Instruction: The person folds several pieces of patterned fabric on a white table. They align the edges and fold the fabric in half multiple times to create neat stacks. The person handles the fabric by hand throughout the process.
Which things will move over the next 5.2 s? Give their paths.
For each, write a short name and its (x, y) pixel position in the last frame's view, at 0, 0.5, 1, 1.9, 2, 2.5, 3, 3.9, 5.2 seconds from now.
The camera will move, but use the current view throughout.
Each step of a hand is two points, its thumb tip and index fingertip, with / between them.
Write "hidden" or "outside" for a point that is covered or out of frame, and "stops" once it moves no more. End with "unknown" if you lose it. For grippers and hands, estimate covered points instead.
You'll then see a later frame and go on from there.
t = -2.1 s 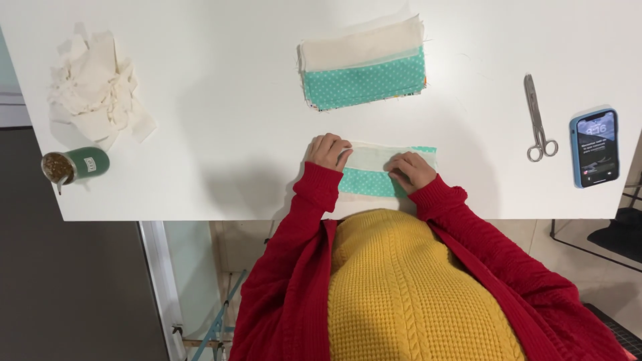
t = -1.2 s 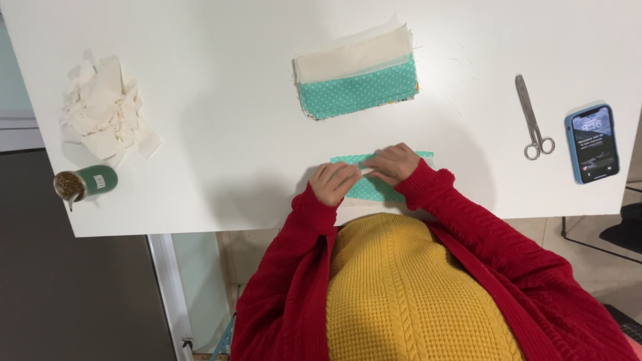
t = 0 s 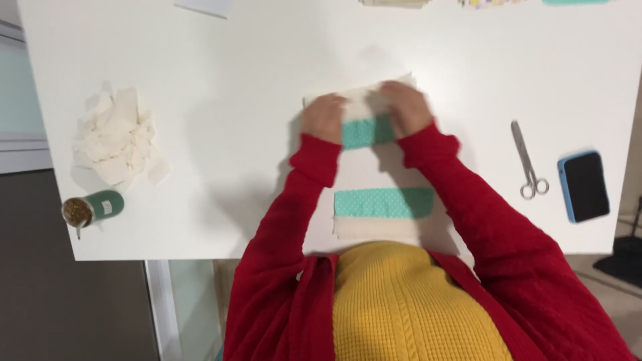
teal polka-dot and cream fabric piece: (362, 114) (382, 111) (366, 117) (366, 117) (366, 117) (366, 117) (366, 117) (366, 117) hidden
teal polka-dot and cream fabric piece: (382, 214) (382, 214) (385, 216) (381, 213) (385, 214) (384, 215) (328, 207) (264, 202) (264, 202)
teal polka-dot and cream fabric piece: hidden hidden hidden hidden hidden hidden (394, 203) (416, 202) (364, 114)
left hand: (337, 104)/(339, 92) (359, 119)/(361, 92) (343, 205)/(339, 196) (339, 198)/(336, 193) (339, 200)/(336, 195) (344, 200)/(341, 192) (283, 191)/(278, 186) (418, 194)/(419, 183) (323, 111)/(307, 94)
right hand: (397, 96)/(395, 76) (404, 111)/(414, 80) (420, 217)/(416, 212) (418, 218)/(413, 210) (417, 219)/(413, 210) (417, 221)/(414, 212) (435, 205)/(444, 192) (430, 203)/(439, 174) (410, 94)/(424, 70)

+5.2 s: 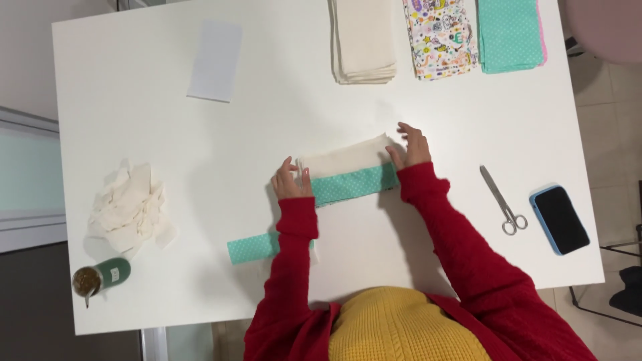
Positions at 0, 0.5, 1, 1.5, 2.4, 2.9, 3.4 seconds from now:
left hand: (312, 172)/(298, 159) (359, 175)/(351, 146) (354, 173)/(350, 146) (350, 166)/(344, 144) stops
right hand: (384, 152)/(394, 131) (335, 176)/(328, 153) (344, 170)/(346, 145) (361, 162)/(362, 140) stops

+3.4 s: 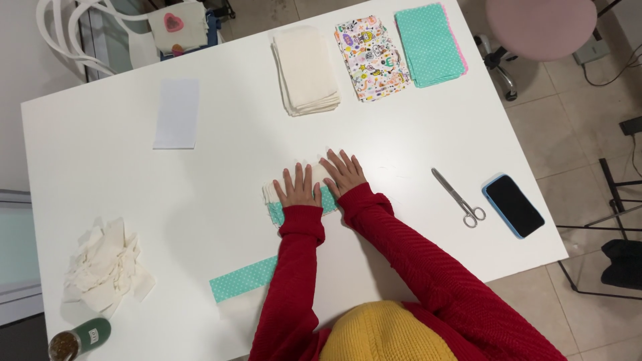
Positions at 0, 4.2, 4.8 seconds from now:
right hand: (326, 179)/(323, 159) (400, 217)/(398, 217) (400, 217)/(398, 216)

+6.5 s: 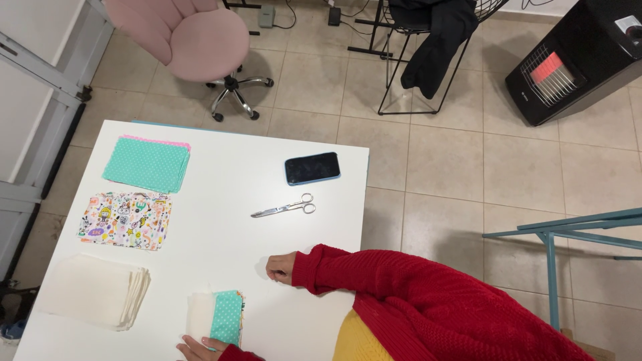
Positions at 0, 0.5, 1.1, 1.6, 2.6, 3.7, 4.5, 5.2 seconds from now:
stack of teal and cream fabric pieces: (215, 320) (215, 320) (215, 320) (215, 320) (215, 320) (215, 320) (216, 329) (242, 289)
left hand: (200, 339)/(183, 335) (204, 336)/(192, 335) (208, 336)/(205, 339) (210, 337)/(208, 339) (210, 335)/(209, 337) (208, 335)/(206, 339) (213, 327)/(194, 323) (253, 272)/(230, 267)
right hand: (277, 274)/(275, 277) (277, 273)/(275, 277) (277, 274)/(276, 277) (276, 274)/(276, 277) (277, 274)/(276, 277) (277, 273)/(275, 276) (278, 273)/(277, 276) (252, 275)/(231, 272)

